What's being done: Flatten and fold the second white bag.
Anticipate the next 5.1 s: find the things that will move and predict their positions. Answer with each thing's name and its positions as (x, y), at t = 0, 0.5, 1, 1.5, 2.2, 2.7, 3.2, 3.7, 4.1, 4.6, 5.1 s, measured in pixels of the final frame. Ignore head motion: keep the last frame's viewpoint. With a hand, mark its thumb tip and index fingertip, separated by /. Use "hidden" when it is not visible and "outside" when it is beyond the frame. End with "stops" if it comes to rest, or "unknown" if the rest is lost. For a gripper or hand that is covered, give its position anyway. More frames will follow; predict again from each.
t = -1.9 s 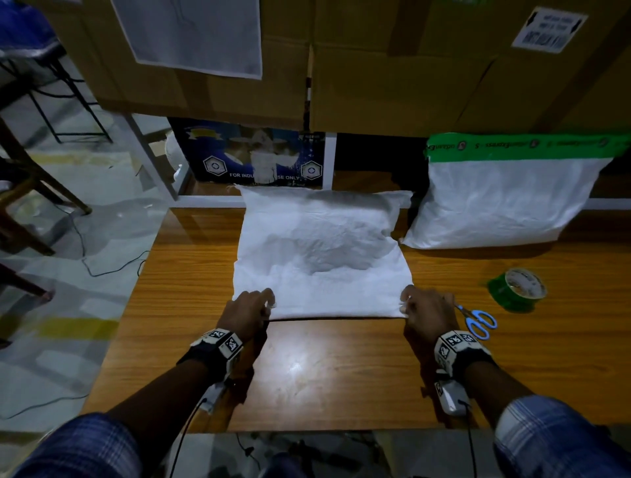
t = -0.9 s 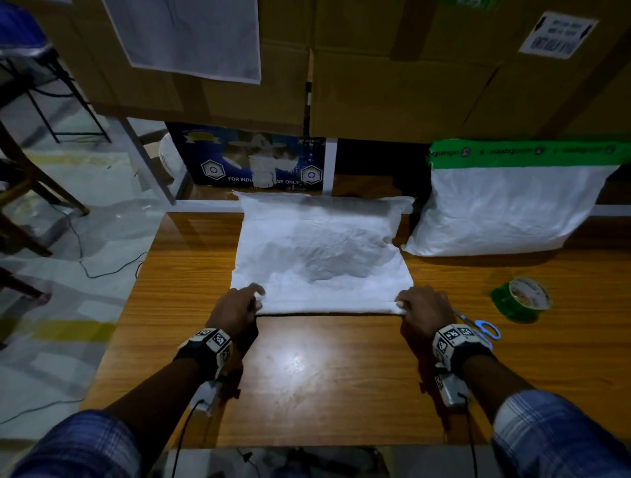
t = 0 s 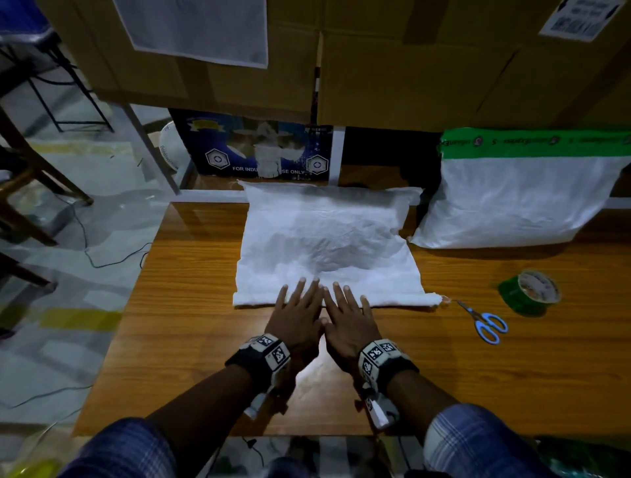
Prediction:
left hand: (324, 319)/(320, 287) (279, 312)/(283, 285) (268, 299)/(280, 284) (265, 289)/(270, 290) (319, 305)/(318, 278) (281, 302)/(288, 278) (269, 280)/(274, 277) (273, 286)/(279, 278) (289, 284)/(305, 270) (316, 298)/(318, 273) (283, 299)/(277, 271)
right hand: (325, 317)/(324, 287) (396, 309)/(393, 284) (411, 295)/(404, 293) (400, 297)/(398, 289) (323, 303)/(320, 279) (390, 299)/(394, 273) (406, 282)/(399, 277) (329, 283)/(323, 265) (337, 278)/(323, 254) (330, 295)/(328, 271) (391, 293)/(397, 270)

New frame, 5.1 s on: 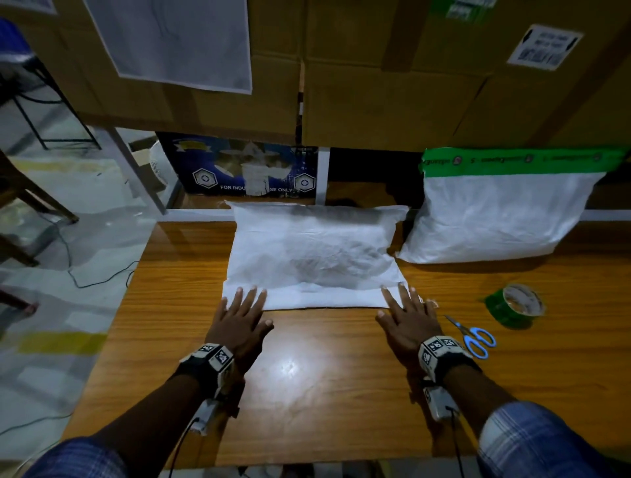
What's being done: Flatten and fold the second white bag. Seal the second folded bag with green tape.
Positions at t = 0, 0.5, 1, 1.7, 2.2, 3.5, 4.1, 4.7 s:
green tape roll: (515, 306) (515, 306) (515, 306) (515, 306) (514, 307) (355, 329) (353, 358) (377, 356)
left hand: (271, 319)/(265, 290) (273, 325)/(261, 290) (276, 326)/(261, 291) (279, 319)/(268, 284) (336, 320)/(333, 294) (329, 331)/(329, 338) (292, 335)/(285, 347) (271, 318)/(260, 333)
right hand: (380, 310)/(385, 287) (376, 313)/(386, 286) (376, 313)/(388, 287) (442, 286)/(448, 269) (525, 304)/(540, 328) (368, 349)/(374, 312) (333, 346)/(368, 354) (348, 343)/(382, 350)

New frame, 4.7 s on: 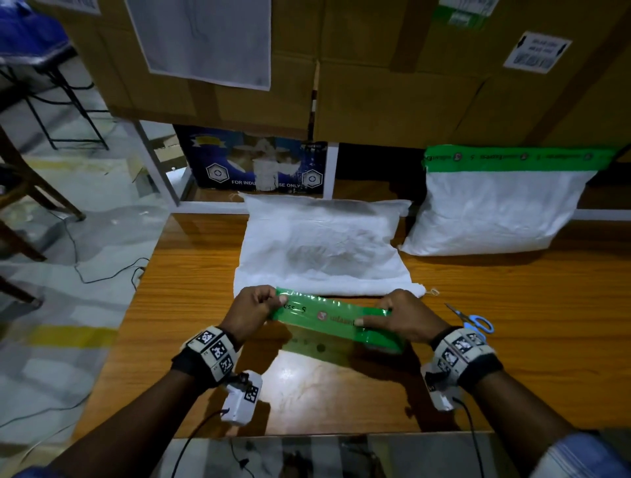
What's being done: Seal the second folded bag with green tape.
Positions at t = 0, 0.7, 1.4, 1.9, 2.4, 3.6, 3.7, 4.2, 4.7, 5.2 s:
green tape roll: (383, 332) (402, 322) (426, 301) (448, 294) (467, 289) (450, 280) (449, 280) (443, 282) (442, 288) (449, 282)
left hand: (283, 297)/(273, 310) (251, 288)/(245, 301) (228, 272)/(226, 286) (215, 269)/(214, 280) (222, 270)/(217, 285) (235, 281)/(227, 290) (234, 282)/(226, 291) (236, 285)/(224, 280) (231, 277)/(224, 266) (320, 308)/(316, 281)
right hand: (356, 319)/(387, 328) (396, 296)/(406, 318) (426, 285)/(418, 288) (449, 277)/(441, 284) (444, 265)/(460, 285) (422, 277)/(453, 262) (422, 278)/(452, 265) (417, 282)/(445, 282) (417, 282)/(435, 266) (321, 302)/(324, 275)

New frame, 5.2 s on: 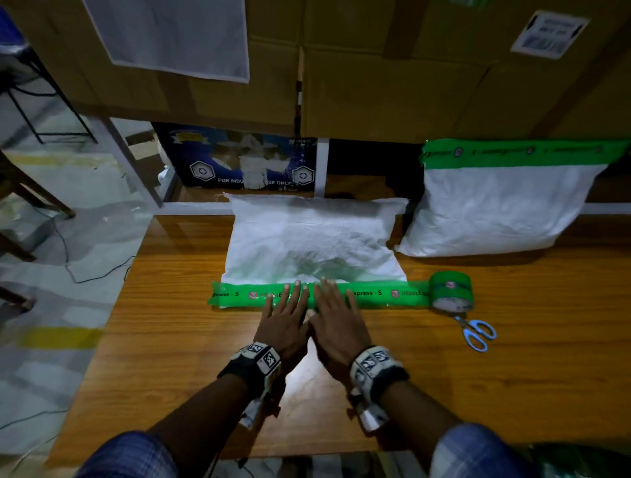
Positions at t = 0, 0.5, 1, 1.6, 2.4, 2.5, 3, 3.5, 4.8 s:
green tape roll: (452, 292) (452, 292) (452, 292) (452, 292) (452, 292) (452, 292) (452, 292) (452, 292) (463, 284)
left hand: (312, 317)/(307, 288) (305, 317)/(301, 286) (279, 308)/(267, 279) (228, 292)/(220, 289) (265, 288)/(258, 265) (302, 307)/(295, 276) (294, 315)/(290, 285) (281, 313)/(276, 279) (423, 296)/(412, 290)
right hand: (312, 312)/(315, 282) (371, 304)/(382, 280) (378, 302)/(397, 281) (377, 301)/(397, 279) (356, 300)/(373, 274) (327, 307)/(341, 278) (375, 301)/(385, 279) (399, 314)/(397, 278) (456, 301)/(466, 274)

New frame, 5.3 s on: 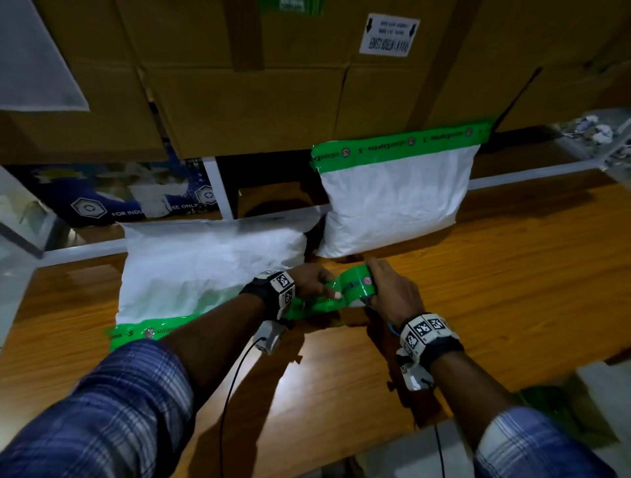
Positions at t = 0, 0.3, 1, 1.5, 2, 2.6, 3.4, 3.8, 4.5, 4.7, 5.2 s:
white woven bag: (210, 276) (209, 275) (209, 277) (201, 269) (209, 318) (204, 325) (187, 262) (205, 289) (218, 306) (216, 309) (216, 313)
green tape roll: (357, 284) (355, 288) (352, 267) (328, 230) (261, 128) (4, 96) outside (34, 344) (61, 391) (77, 380) (44, 408)
left hand: (340, 295)/(326, 295) (336, 299)/(348, 266) (355, 281)/(357, 274) (329, 250)/(329, 245) (266, 172)/(269, 152) (29, 122)/(51, 113) outside/(29, 269) (47, 357)/(52, 358) (62, 400)/(66, 398) (62, 394)/(69, 397) (8, 428)/outside
right hand: (363, 299)/(366, 269) (358, 302)/(363, 270) (348, 310)/(373, 281) unknown

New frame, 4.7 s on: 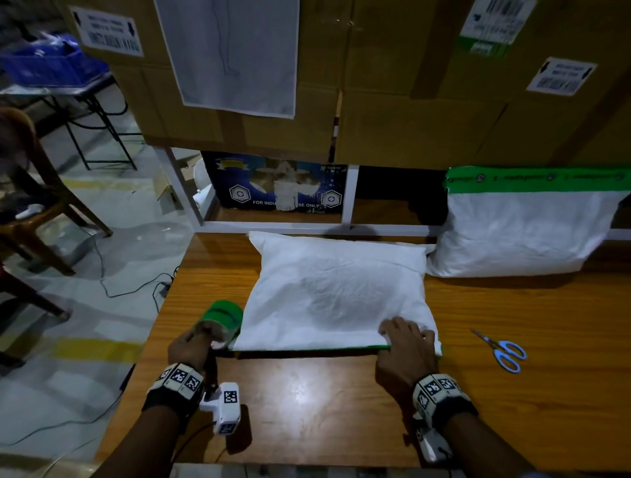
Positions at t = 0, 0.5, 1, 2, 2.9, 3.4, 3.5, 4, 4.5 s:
white woven bag: (336, 294) (337, 297) (339, 295) (339, 297) (340, 297) (338, 295) (343, 290) (341, 274) (359, 265)
green tape roll: (221, 322) (206, 334) (206, 334) (206, 334) (206, 334) (206, 334) (206, 334) (205, 332) (205, 312)
left hand: (210, 330)/(211, 335) (194, 338)/(175, 319) (318, 334)/(316, 307) (315, 337)/(311, 313) (298, 339)/(297, 316) (280, 359)/(257, 333) (281, 358)/(258, 332) (277, 364)/(266, 345) (271, 369)/(257, 369)
right hand: (383, 357)/(381, 338) (374, 343)/(374, 334) (342, 342)/(348, 310) (387, 345)/(391, 324) (382, 346)/(382, 324) (344, 325)/(350, 329) (290, 315)/(292, 318) (193, 324)/(210, 327) (184, 300)/(200, 301)

